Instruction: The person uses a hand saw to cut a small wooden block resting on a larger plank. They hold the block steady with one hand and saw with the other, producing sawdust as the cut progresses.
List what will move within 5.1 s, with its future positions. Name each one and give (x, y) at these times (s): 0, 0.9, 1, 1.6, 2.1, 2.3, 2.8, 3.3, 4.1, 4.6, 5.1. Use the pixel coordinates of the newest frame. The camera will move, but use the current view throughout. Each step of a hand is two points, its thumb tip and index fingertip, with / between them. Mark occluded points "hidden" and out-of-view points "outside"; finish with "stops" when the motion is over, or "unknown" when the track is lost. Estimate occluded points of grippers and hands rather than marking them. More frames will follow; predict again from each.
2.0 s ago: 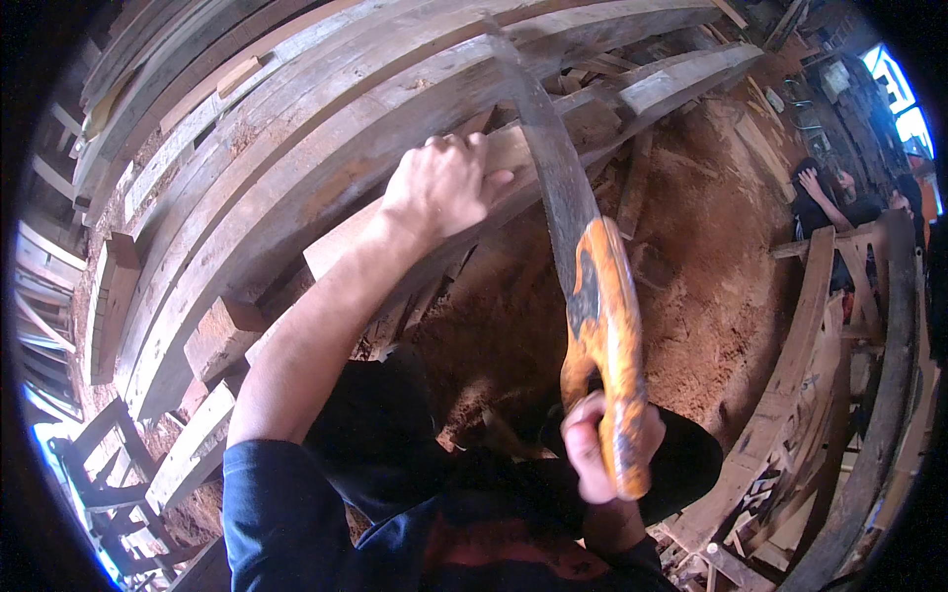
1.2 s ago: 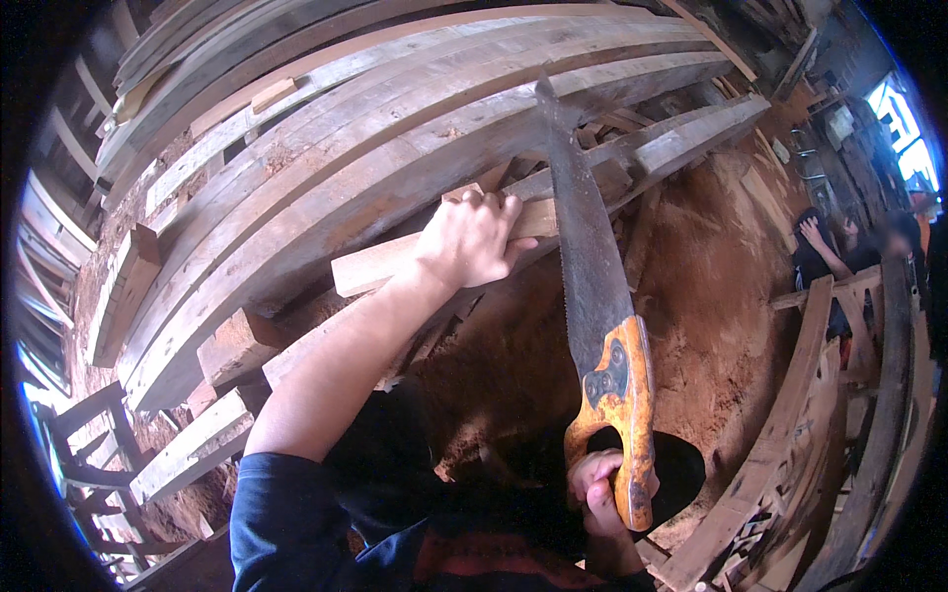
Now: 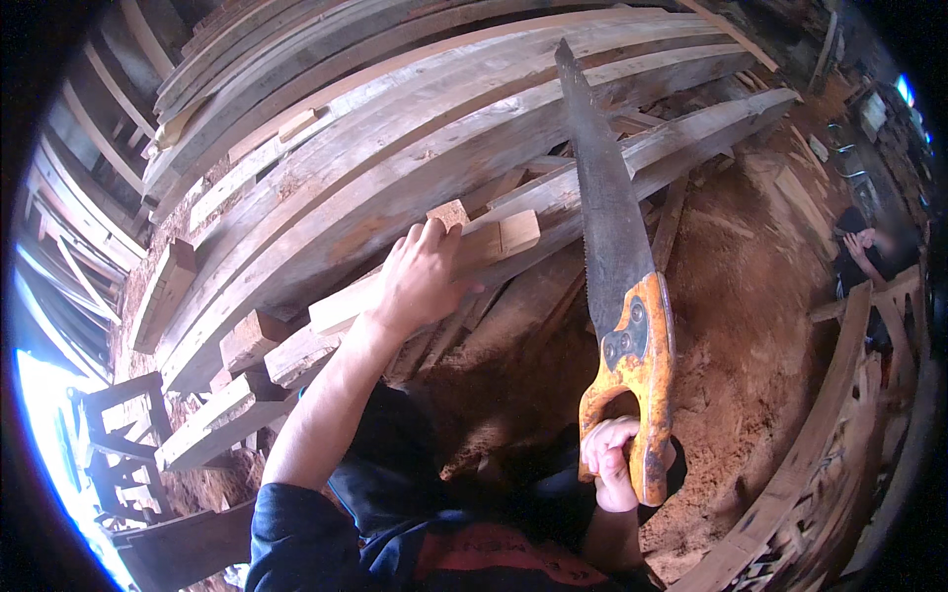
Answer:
hand saw with orange handle: (619, 266) (622, 249) (622, 247) (613, 246) (606, 256) (608, 258) (611, 262) (616, 266) (598, 259) (531, 251) (523, 251)
left hand: (474, 281)/(458, 228) (458, 301)/(454, 247) (460, 298)/(454, 246) (472, 280)/(475, 243) (471, 284)/(476, 246) (474, 281)/(473, 241) (495, 290)/(459, 218) (493, 280)/(456, 212) (495, 275)/(464, 224) stops
right hand: (594, 459)/(609, 441) (616, 416)/(625, 404) (616, 415)/(624, 404) (601, 407)/(607, 410) (601, 410)/(597, 401) (587, 408)/(592, 403) (590, 412)/(596, 414) (589, 420)/(597, 415) (577, 448)/(578, 442) (529, 438)/(538, 432) (525, 428)/(534, 428)

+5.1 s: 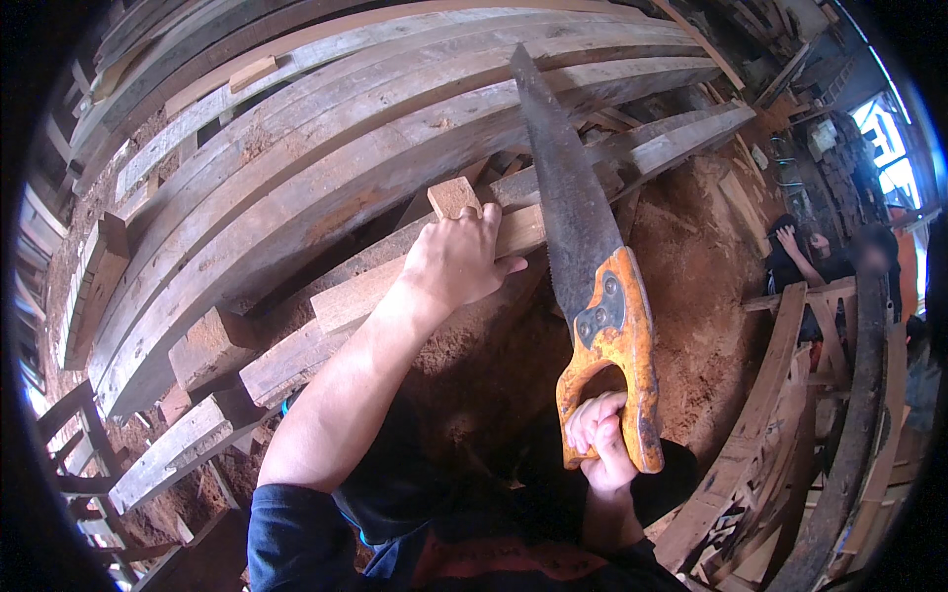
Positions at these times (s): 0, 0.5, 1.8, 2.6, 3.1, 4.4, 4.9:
hand saw with orange handle: (585, 249) (578, 245) (597, 254) (576, 247) (586, 249) (594, 279) (588, 255)
short pale wooden block: (444, 262) (444, 261) (445, 262) (443, 256) (446, 254) (447, 224) (443, 235)
left hand: (522, 265)/(482, 209) (522, 263)/(480, 215) (521, 263)/(483, 213) (518, 258)/(483, 210) (528, 252)/(494, 204) (527, 212)/(486, 175) (521, 221)/(489, 191)
right hand: (604, 423)/(598, 421) (598, 418)/(593, 418) (645, 398)/(623, 400) (575, 410)/(577, 410) (600, 401)/(596, 404) (585, 428)/(588, 420) (589, 421)/(595, 411)

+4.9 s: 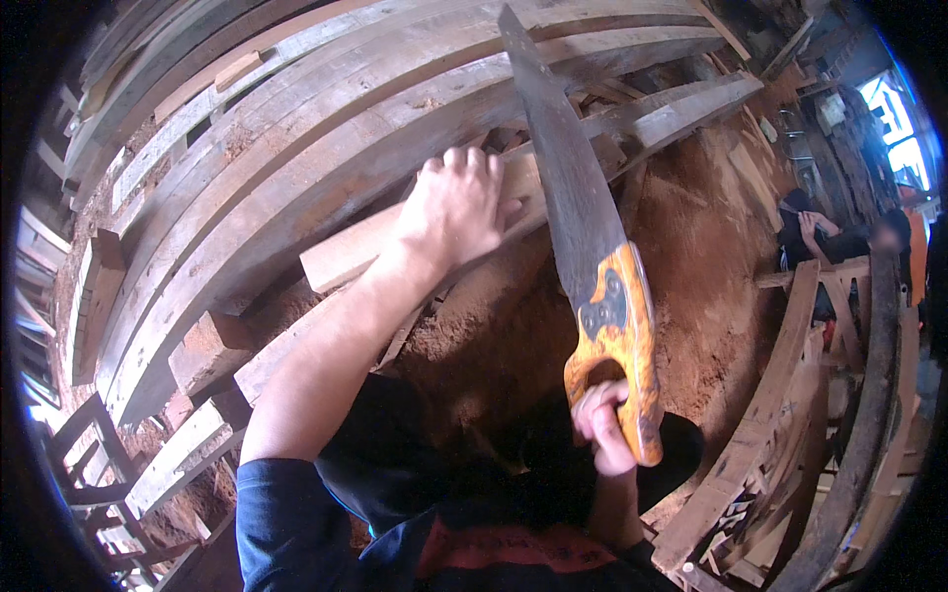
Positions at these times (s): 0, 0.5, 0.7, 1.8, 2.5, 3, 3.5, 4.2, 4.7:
hand saw with orange handle: (588, 237) (578, 200) (600, 217) (697, 216) (686, 220) (614, 213) (605, 211) (594, 211) (615, 223)
short pale wooden block: (432, 221) (443, 231) (447, 239) (454, 216) (460, 219) (450, 235) (450, 236) (439, 229) (438, 238)
left hand: (515, 202)/(480, 171) (524, 229)/(496, 186) (529, 244)/(505, 194) (492, 226)/(495, 191) (516, 215)/(493, 190) (521, 214)/(498, 187) (521, 214)/(500, 186) (507, 216)/(485, 186) (513, 221)/(493, 190)
right hand: (591, 414)/(597, 404) (559, 355)/(571, 356) (570, 381)/(577, 375) (688, 353)/(685, 349) (686, 376)/(681, 371) (638, 399)/(638, 392) (622, 399)/(626, 392) (619, 392)/(622, 389) (640, 419)/(636, 407)

